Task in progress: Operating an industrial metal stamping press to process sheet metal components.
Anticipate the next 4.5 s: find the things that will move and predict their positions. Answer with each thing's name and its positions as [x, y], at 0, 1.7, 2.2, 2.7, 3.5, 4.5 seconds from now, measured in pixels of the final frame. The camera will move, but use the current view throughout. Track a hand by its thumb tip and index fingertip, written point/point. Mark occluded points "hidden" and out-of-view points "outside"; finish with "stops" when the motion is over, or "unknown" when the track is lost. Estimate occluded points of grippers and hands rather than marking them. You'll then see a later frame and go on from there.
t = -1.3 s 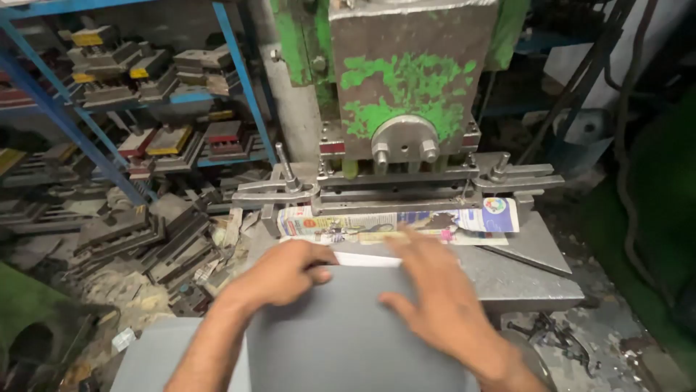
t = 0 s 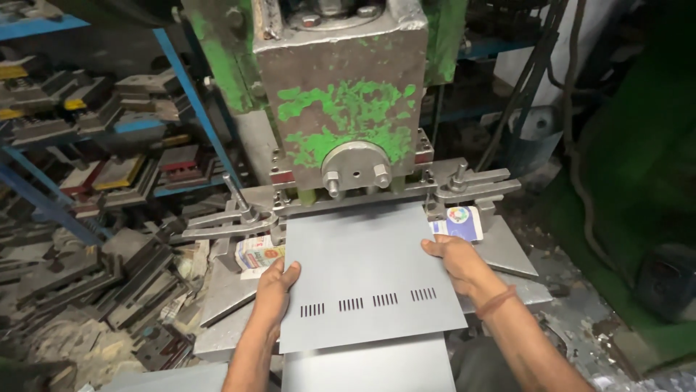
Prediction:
grey metal sheet: [368, 278] [357, 345] [357, 345] [357, 345] [357, 345] hidden
grey metal sheet: [169, 381] hidden [304, 338] [369, 276] [375, 272] [385, 317]
right hand: [427, 244]/[420, 247] [453, 346]/[456, 321] [409, 336]/[400, 338] [429, 254]/[425, 256] [439, 255]/[430, 254] [456, 295]/[449, 304]

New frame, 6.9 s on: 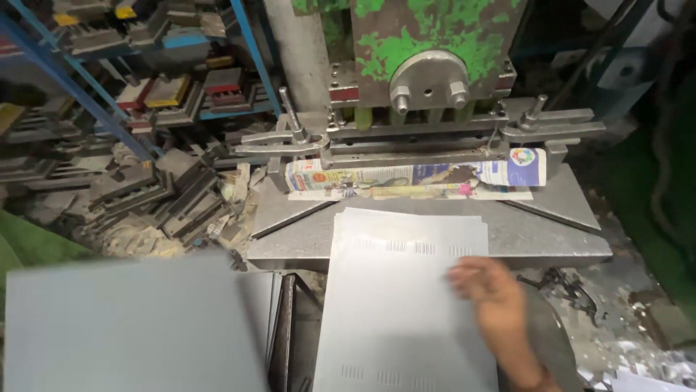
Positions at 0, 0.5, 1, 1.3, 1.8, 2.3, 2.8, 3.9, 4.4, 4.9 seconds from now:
grey metal sheet: hidden [428, 232] [428, 206] [428, 206] [429, 208] [383, 286] [435, 226] [430, 208] [434, 201] [407, 297]
grey metal sheet: hidden [207, 304] [207, 304] [207, 304] [207, 304] [207, 304] [207, 304] [207, 304] [207, 304] [192, 341]
right hand: [462, 280]/[459, 265] [508, 238]/[495, 240] [502, 194]/[492, 192] [504, 192]/[498, 186] [509, 212]/[500, 212] [412, 248]/[421, 222] [515, 218]/[495, 219] [500, 182]/[500, 187] [515, 195]/[506, 198] [521, 300]/[527, 281]

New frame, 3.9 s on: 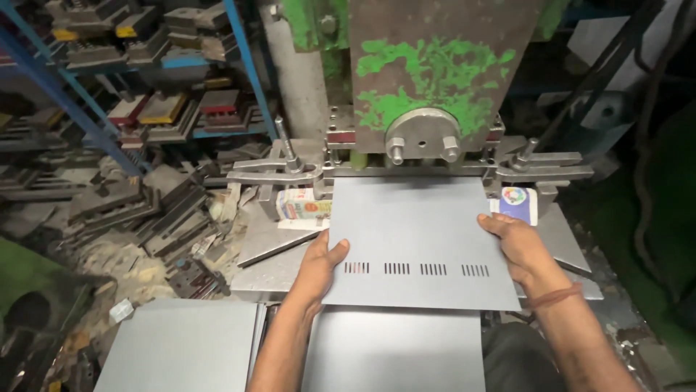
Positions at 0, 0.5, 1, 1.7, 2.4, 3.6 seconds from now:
grey metal sheet: [413, 242] [418, 236] [389, 334] stops
grey metal sheet: [183, 348] [183, 348] [162, 387] outside outside outside
left hand: [346, 240]/[346, 227] [146, 345]/[123, 340] unknown
right hand: [482, 217]/[481, 222] [496, 230]/[487, 232] [501, 337]/[508, 317] outside outside outside

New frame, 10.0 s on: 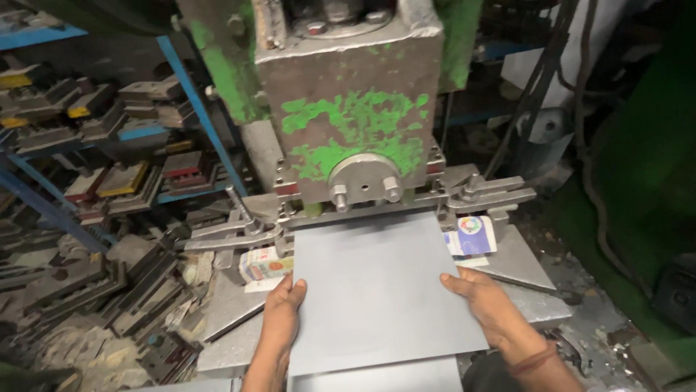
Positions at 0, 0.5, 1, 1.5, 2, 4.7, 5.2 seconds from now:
grey metal sheet: [381, 291] [381, 290] [335, 342] [361, 343] [386, 314] [374, 389] [374, 389]
left hand: [302, 286]/[308, 270] [304, 283]/[312, 267] [265, 339]/[274, 324] [272, 333]/[253, 292] [306, 333]/[318, 320] outside unknown
right hand: [448, 281]/[435, 277] [449, 278]/[440, 277] [438, 342]/[445, 312] [428, 332]/[416, 331] [460, 292]/[448, 295] [436, 364]/[437, 340] [439, 370]/[437, 350]

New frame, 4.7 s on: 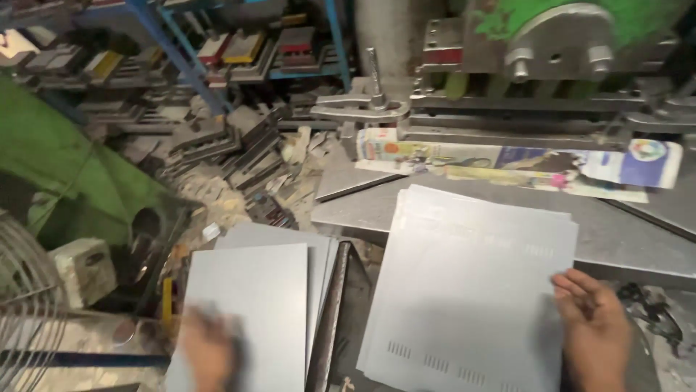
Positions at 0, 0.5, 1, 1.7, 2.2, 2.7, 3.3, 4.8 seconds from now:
grey metal sheet: [247, 321] [272, 290] [302, 253] [584, 194] [585, 190] [585, 192] [531, 306] [566, 191]
right hand: [564, 301]/[572, 278] [568, 308]/[571, 288] [501, 295]/[476, 292] [624, 207]/[616, 206] [635, 202]/[613, 192] [640, 203]/[617, 198] [516, 245]/[540, 200] [638, 185]/[618, 188]

